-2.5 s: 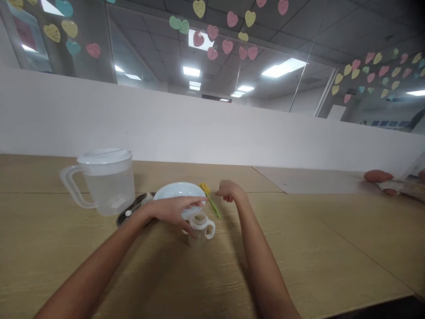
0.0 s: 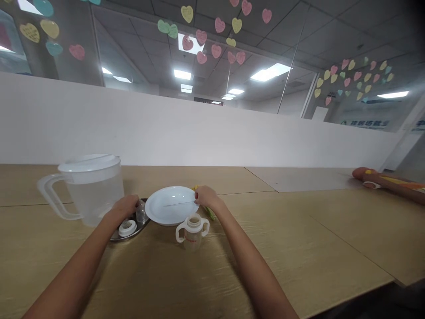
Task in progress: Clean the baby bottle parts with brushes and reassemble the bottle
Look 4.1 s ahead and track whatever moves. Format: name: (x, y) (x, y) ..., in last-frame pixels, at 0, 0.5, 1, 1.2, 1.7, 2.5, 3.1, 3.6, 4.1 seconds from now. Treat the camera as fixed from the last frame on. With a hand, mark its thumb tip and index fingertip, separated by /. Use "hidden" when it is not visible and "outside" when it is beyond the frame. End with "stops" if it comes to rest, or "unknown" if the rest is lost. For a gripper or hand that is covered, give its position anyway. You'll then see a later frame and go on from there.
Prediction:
thin wire straw brush: (178, 204) (182, 200) (189, 168) (187, 169) (188, 168) (205, 162) (203, 164) (198, 170) (192, 180)
weighted bottle straw: hidden (117, 223) (138, 187) (160, 183) (163, 184) (180, 194) (181, 203) (173, 209) (168, 212)
left hand: (134, 212)/(137, 214) (128, 207)/(132, 204) (144, 182)/(144, 184) (157, 181)/(162, 180) (164, 183)/(170, 183) (179, 190)/(177, 199) (188, 195)/(186, 204) stops
right hand: (198, 202)/(196, 199) (202, 196)/(198, 197) (212, 162)/(208, 157) (213, 160)/(207, 153) (213, 160)/(205, 154) (215, 154)/(226, 129) (204, 158)/(219, 138) (197, 166)/(205, 147) (189, 179)/(194, 164)

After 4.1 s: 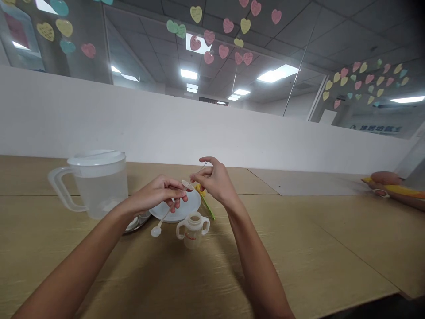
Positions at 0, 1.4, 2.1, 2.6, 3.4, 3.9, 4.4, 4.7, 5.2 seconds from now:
thin wire straw brush: (194, 178) (210, 173) (217, 164) (214, 166) (209, 168) (198, 178) (193, 179) (190, 180) (192, 176)
weighted bottle straw: (171, 206) (185, 200) (180, 193) (175, 192) (174, 196) (167, 201) (163, 201) (160, 202) (162, 198)
left hand: (188, 194)/(186, 201) (193, 199)/(192, 206) (187, 190)/(190, 192) (182, 187)/(180, 196) (183, 193)/(184, 200) (185, 195)/(188, 200) (184, 193)/(187, 199) (182, 191)/(183, 200) (181, 186)/(170, 197)
right hand: (191, 177)/(197, 162) (226, 159)/(225, 150) (251, 143)/(251, 143) (247, 145)/(246, 143) (236, 147)/(238, 148) (216, 157)/(222, 155) (209, 159)/(215, 156) (201, 161)/(207, 159) (186, 167)/(188, 165)

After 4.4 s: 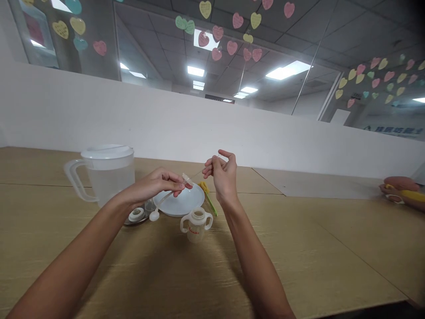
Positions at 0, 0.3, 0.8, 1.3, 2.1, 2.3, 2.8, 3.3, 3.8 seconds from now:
thin wire straw brush: (198, 175) (195, 176) (197, 172) (199, 167) (219, 163) (202, 178) (191, 190) stops
weighted bottle straw: (169, 194) (166, 195) (168, 192) (170, 188) (169, 182) (171, 183) (174, 190) (178, 201) (188, 206)
left hand: (188, 188)/(191, 194) (187, 186)/(187, 194) (186, 180)/(175, 191) (190, 180)/(179, 193) (181, 175)/(172, 188) (181, 175)/(177, 187) (176, 186)/(176, 190) (175, 201)/(176, 205) (182, 206)/(185, 206)
right hand: (214, 156)/(220, 154) (206, 158)/(212, 156) (191, 163)/(193, 161) (206, 159)/(209, 153) (232, 158)/(236, 156) (215, 170)/(216, 169) (207, 186)/(207, 181) (207, 181)/(207, 178) (214, 167)/(212, 165)

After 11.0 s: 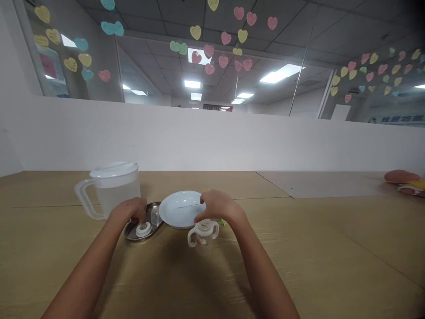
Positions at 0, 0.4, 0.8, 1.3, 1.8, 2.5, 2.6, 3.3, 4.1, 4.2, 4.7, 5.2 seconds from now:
white bottle collar ring: (143, 229) (141, 227) (171, 202) (181, 193) (185, 190) (188, 182) (189, 182) (192, 184) (187, 188) (187, 188) (187, 186) (184, 186)
left hand: (145, 224)/(142, 221) (141, 226)/(139, 223) (172, 195)/(175, 196) (183, 184)/(186, 181) (185, 181)/(190, 175) (196, 191)/(192, 167) (196, 192)/(194, 167) (197, 193)/(201, 170) (196, 192)/(194, 178) (196, 193)/(192, 179) (197, 193)/(185, 182) (198, 192)/(182, 182)
right hand: (196, 223)/(201, 207) (196, 218)/(200, 203) (176, 200)/(176, 197) (179, 189)/(182, 185) (184, 184)/(186, 184) (194, 172)/(196, 176) (195, 172)/(196, 175) (197, 171)/(201, 174) (185, 173)/(196, 183) (185, 173)/(197, 183) (191, 169)/(195, 186) (198, 165)/(187, 180)

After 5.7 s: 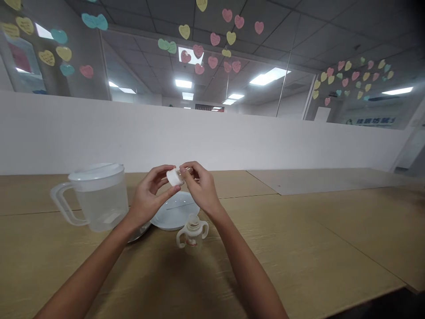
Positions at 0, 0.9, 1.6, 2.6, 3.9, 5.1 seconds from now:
white bottle collar ring: (174, 177) (193, 204) (193, 224) (193, 226) (195, 230) (193, 227)
clear silicone nipple: (182, 174) (196, 194) (192, 215) (193, 217) hidden (193, 218)
clear bottle cap: hidden hidden (142, 217) (142, 217) (142, 217) (131, 216)
left hand: (178, 187)/(175, 170) (187, 220)/(187, 179) (192, 240)/(196, 217) (188, 239)/(195, 221) (190, 239)/(191, 228) (134, 214)/(133, 207)
right hand: (182, 170)/(179, 172) (192, 194)/(193, 198) (196, 221)/(193, 219) (196, 216)/(191, 214) (187, 224)/(188, 216) (197, 206)/(202, 200)

